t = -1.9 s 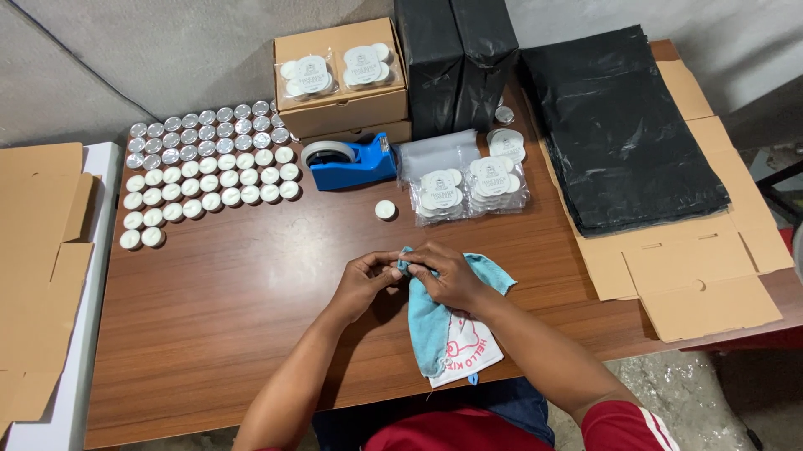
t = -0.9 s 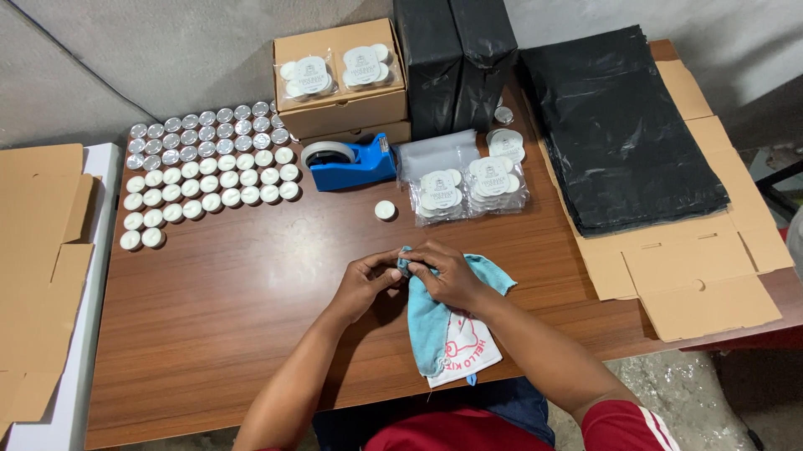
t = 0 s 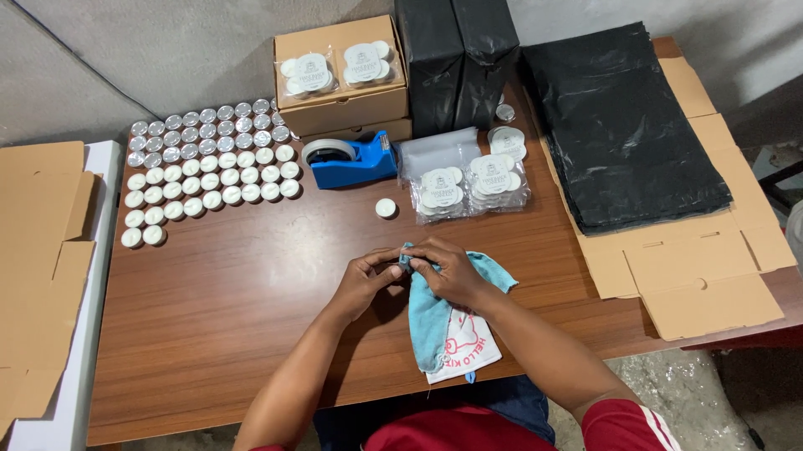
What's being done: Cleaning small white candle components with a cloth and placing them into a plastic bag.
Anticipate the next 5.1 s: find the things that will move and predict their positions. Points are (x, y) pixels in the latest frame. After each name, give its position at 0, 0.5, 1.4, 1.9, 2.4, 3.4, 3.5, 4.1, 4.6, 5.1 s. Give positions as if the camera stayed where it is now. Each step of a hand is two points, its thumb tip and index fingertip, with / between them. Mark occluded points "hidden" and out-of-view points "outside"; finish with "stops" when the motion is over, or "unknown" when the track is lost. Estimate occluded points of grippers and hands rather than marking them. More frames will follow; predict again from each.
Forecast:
left hand: (403, 268)/(403, 248) (401, 272)/(402, 251) (403, 269)/(402, 243) (402, 271)/(403, 253) (401, 269)/(405, 254) (400, 273)/(396, 254) (403, 278)/(398, 255) (399, 268)/(397, 257) (403, 284)/(399, 256) (404, 274)/(402, 256)

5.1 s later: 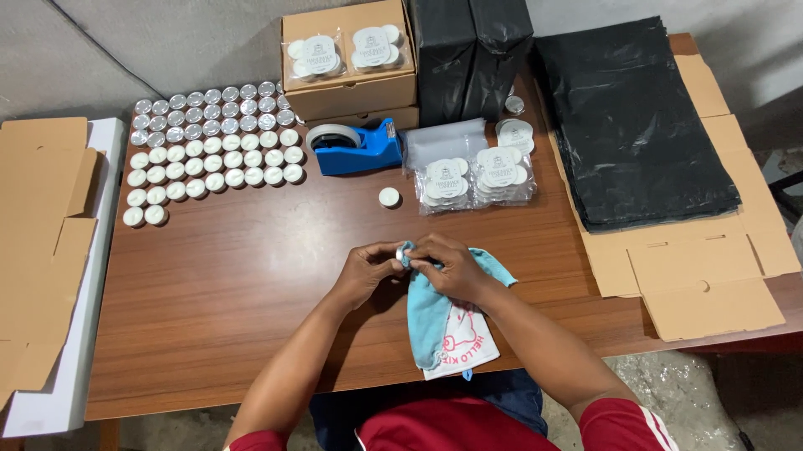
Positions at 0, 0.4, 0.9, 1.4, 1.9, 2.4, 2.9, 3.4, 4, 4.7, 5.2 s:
light blue Hello Kitty cloth: (443, 309) (444, 305) (447, 309) (446, 309) (442, 308) (439, 309) (442, 312) (455, 307) (463, 301) (478, 290) (484, 292)
white tealight candle: (401, 256) (404, 256) (404, 257) (406, 256) (404, 254) (403, 254) (390, 240) (362, 202) stops
white tealight candle: (154, 214) (154, 214) (154, 214) (154, 214) (154, 214) (154, 214) (154, 214) (154, 214) (154, 214) (173, 215) (265, 229)
left hand: (406, 264)/(405, 246) (406, 268)/(407, 250) (406, 269)/(409, 249) (404, 267)/(407, 246) (406, 268)/(406, 243) (405, 257)/(406, 244) (390, 244)/(392, 234) (368, 213)/(353, 196) (294, 208)/(281, 198) (189, 216)/(181, 218) (274, 229)/(268, 235)
right hand: (410, 260)/(407, 255) (415, 249)/(406, 245) (414, 252)/(404, 248) (413, 252)/(405, 247) (413, 248)/(404, 241) (411, 253)/(402, 246) (403, 265)/(401, 258) (414, 260)/(414, 250) (418, 257)/(419, 245) (444, 244)/(441, 226) (443, 250)/(436, 240)

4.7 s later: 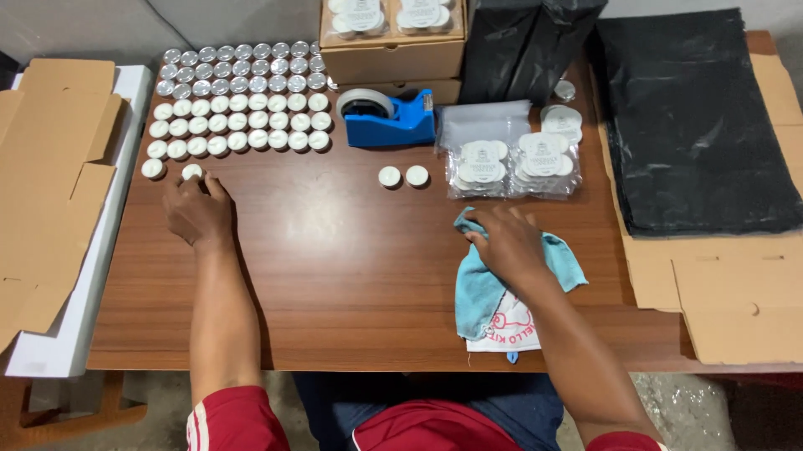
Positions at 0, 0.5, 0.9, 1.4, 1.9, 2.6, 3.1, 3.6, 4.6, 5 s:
white tealight candle: (192, 173) (286, 198) (361, 228) (428, 228) (441, 235) (431, 227) stops
left hand: (208, 178)/(200, 178) (293, 201)/(286, 206) (364, 233)/(363, 207) (420, 237)/(420, 209) (430, 253)/(433, 224) stops
right hand: (469, 236)/(468, 217) (467, 242)/(461, 231) (462, 243)/(462, 223) (457, 244)/(454, 237) (445, 239)/(444, 231) (434, 244)/(431, 235) (441, 243)/(436, 233) (442, 240)/(440, 226) (441, 243)/(438, 233) (440, 247)/(438, 240)

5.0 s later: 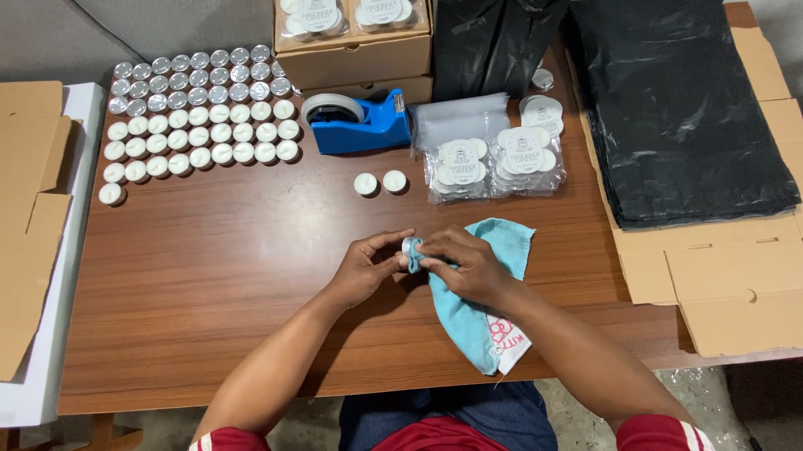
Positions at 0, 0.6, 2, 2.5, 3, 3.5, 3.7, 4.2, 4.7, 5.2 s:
right hand: (421, 257)/(418, 249) (427, 240)/(422, 229) (424, 261)/(421, 253) (428, 244)/(423, 237) (425, 249)/(423, 243) (424, 259)/(425, 258) (429, 242)/(426, 239) (424, 260)/(424, 258) (430, 247)/(428, 244) (428, 246)/(423, 243)

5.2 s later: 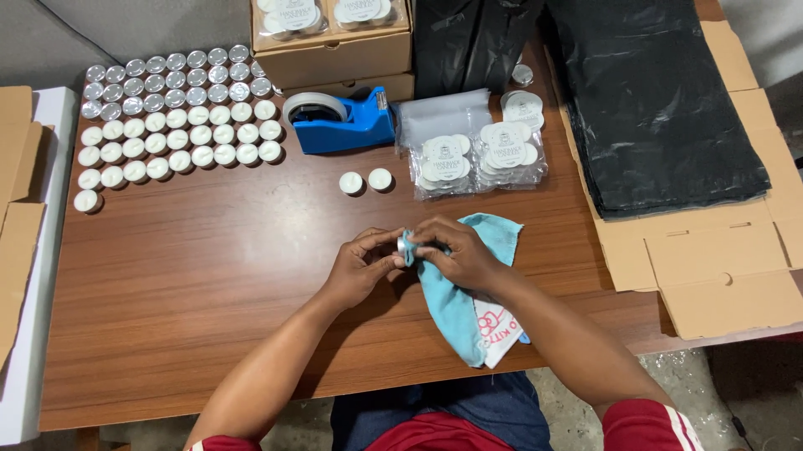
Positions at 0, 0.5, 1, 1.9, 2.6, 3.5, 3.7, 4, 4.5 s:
left hand: (403, 260)/(402, 230) (408, 261)/(407, 231) (403, 259)/(400, 230) (412, 274)/(408, 239) (408, 270)/(406, 234) (410, 270)/(405, 240) (410, 273)/(407, 233) (412, 273)/(405, 236) (408, 266)/(401, 229)

